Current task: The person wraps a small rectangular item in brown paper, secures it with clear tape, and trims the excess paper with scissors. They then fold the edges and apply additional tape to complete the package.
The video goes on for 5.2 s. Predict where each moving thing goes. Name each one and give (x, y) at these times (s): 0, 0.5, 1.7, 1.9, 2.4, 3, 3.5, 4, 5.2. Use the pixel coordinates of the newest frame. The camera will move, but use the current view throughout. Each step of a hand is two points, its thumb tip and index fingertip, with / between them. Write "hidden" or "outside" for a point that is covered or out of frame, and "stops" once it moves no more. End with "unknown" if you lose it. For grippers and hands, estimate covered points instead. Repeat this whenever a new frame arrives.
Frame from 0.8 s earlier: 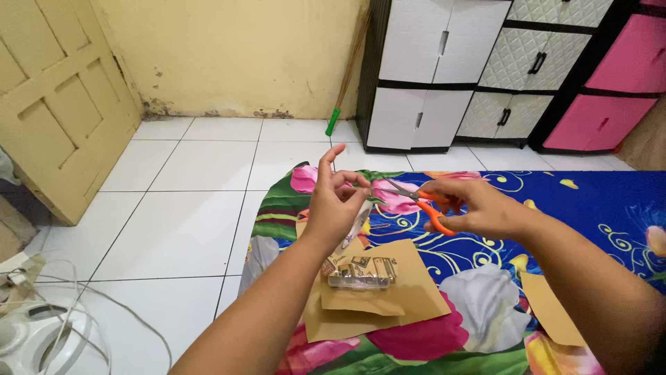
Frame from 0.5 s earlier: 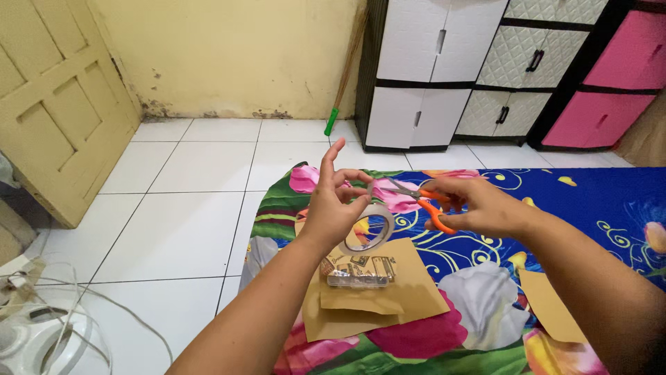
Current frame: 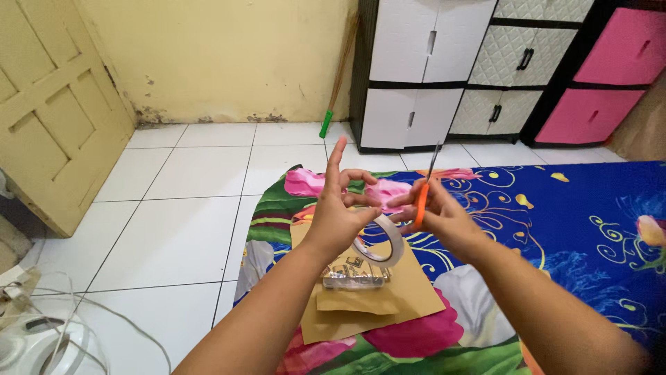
orange-handled scissors: (424, 192) (403, 213) (420, 178) (415, 184) (405, 197) (419, 224) (411, 221) (416, 218) (418, 241)
roll of clear tape: (378, 241) (374, 250) (373, 238) (364, 243) (356, 252) (361, 255) (376, 265) (375, 263) (381, 269)
left hand: (378, 212)/(341, 140) (375, 209)/(340, 146) (380, 206)/(340, 141) (375, 207)/(333, 147) (373, 214)/(336, 156) (365, 223)/(338, 161) (379, 230)/(342, 164) (382, 232)/(343, 160) (383, 244)/(362, 160)
right hand: (409, 210)/(414, 195) (382, 228)/(391, 214) (387, 191)/(406, 177) (381, 197)/(400, 179) (383, 203)/(396, 178) (422, 266)/(439, 237) (418, 258)/(420, 230) (418, 261)/(430, 231) (437, 259)/(423, 253)

